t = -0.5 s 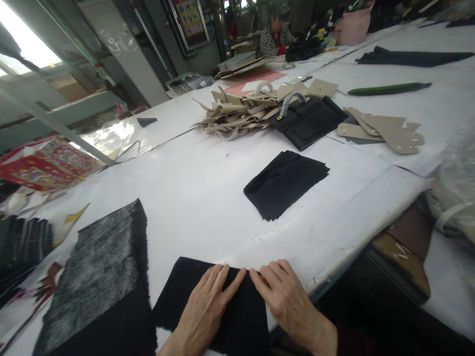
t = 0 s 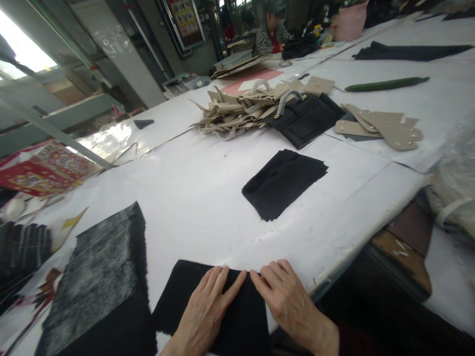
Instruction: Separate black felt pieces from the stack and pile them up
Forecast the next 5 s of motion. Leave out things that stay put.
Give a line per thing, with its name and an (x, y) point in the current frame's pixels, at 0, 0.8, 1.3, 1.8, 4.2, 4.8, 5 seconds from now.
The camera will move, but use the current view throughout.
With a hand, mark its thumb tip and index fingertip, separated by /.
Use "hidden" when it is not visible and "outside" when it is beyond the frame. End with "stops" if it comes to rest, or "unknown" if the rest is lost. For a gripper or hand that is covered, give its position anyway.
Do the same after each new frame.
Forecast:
black felt piece: (219, 311) (217, 310) (215, 299) (259, 261) (282, 181) stops
black felt piece: (119, 333) (119, 333) (119, 333) hidden (186, 311) (244, 275) (242, 278)
left hand: (216, 295)/(244, 274) (207, 298)/(229, 271) (190, 276)/(193, 266) (235, 263)/(241, 250) (148, 333)/(161, 325) (194, 290)/(193, 282) (195, 292)/(195, 282)
right hand: (263, 284)/(250, 273) (251, 290)/(240, 273) (242, 285)/(236, 275) (286, 240)/(270, 234) (150, 284)/(162, 294) (208, 256)/(200, 242) (203, 258)/(200, 255)

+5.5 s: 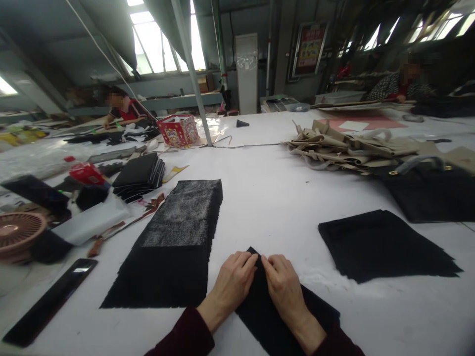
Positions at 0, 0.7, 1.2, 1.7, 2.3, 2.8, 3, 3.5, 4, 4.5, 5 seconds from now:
black felt piece: (276, 311) (274, 302) (273, 301) (273, 301) (273, 301) (274, 302) (271, 302) (269, 299) (266, 297) (265, 301) (267, 302)
left hand: (254, 268)/(260, 258) (251, 264)/(261, 250) (251, 263)/(259, 250) (251, 263)/(257, 249) (251, 262)/(257, 247) (246, 260)/(258, 246) (242, 259)/(253, 242) (241, 260)/(254, 247) (233, 252)/(245, 238) (238, 259)/(253, 244) (242, 263)/(257, 250)
right hand: (269, 266)/(260, 258) (269, 268)/(258, 255) (268, 267)/(258, 256) (267, 267)/(259, 257) (266, 267)/(259, 257) (264, 263)/(257, 255) (263, 261)/(255, 252) (263, 264)/(253, 251) (262, 263)/(253, 252) (261, 261)/(253, 252) (271, 270)/(262, 259)

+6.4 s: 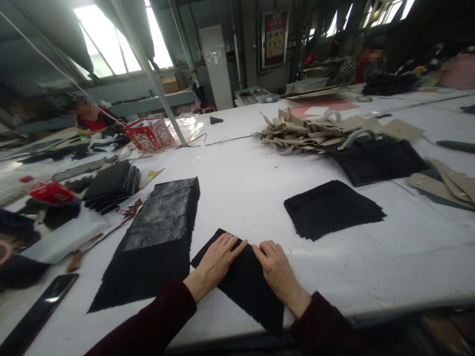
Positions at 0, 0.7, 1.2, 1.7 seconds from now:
left hand: (231, 254)/(249, 242) (235, 255)/(255, 245) (238, 258)/(261, 249) (242, 261)/(272, 253)
right hand: (260, 255)/(252, 248) (269, 260)/(260, 253) (275, 264)/(265, 253) (283, 269)/(274, 259)

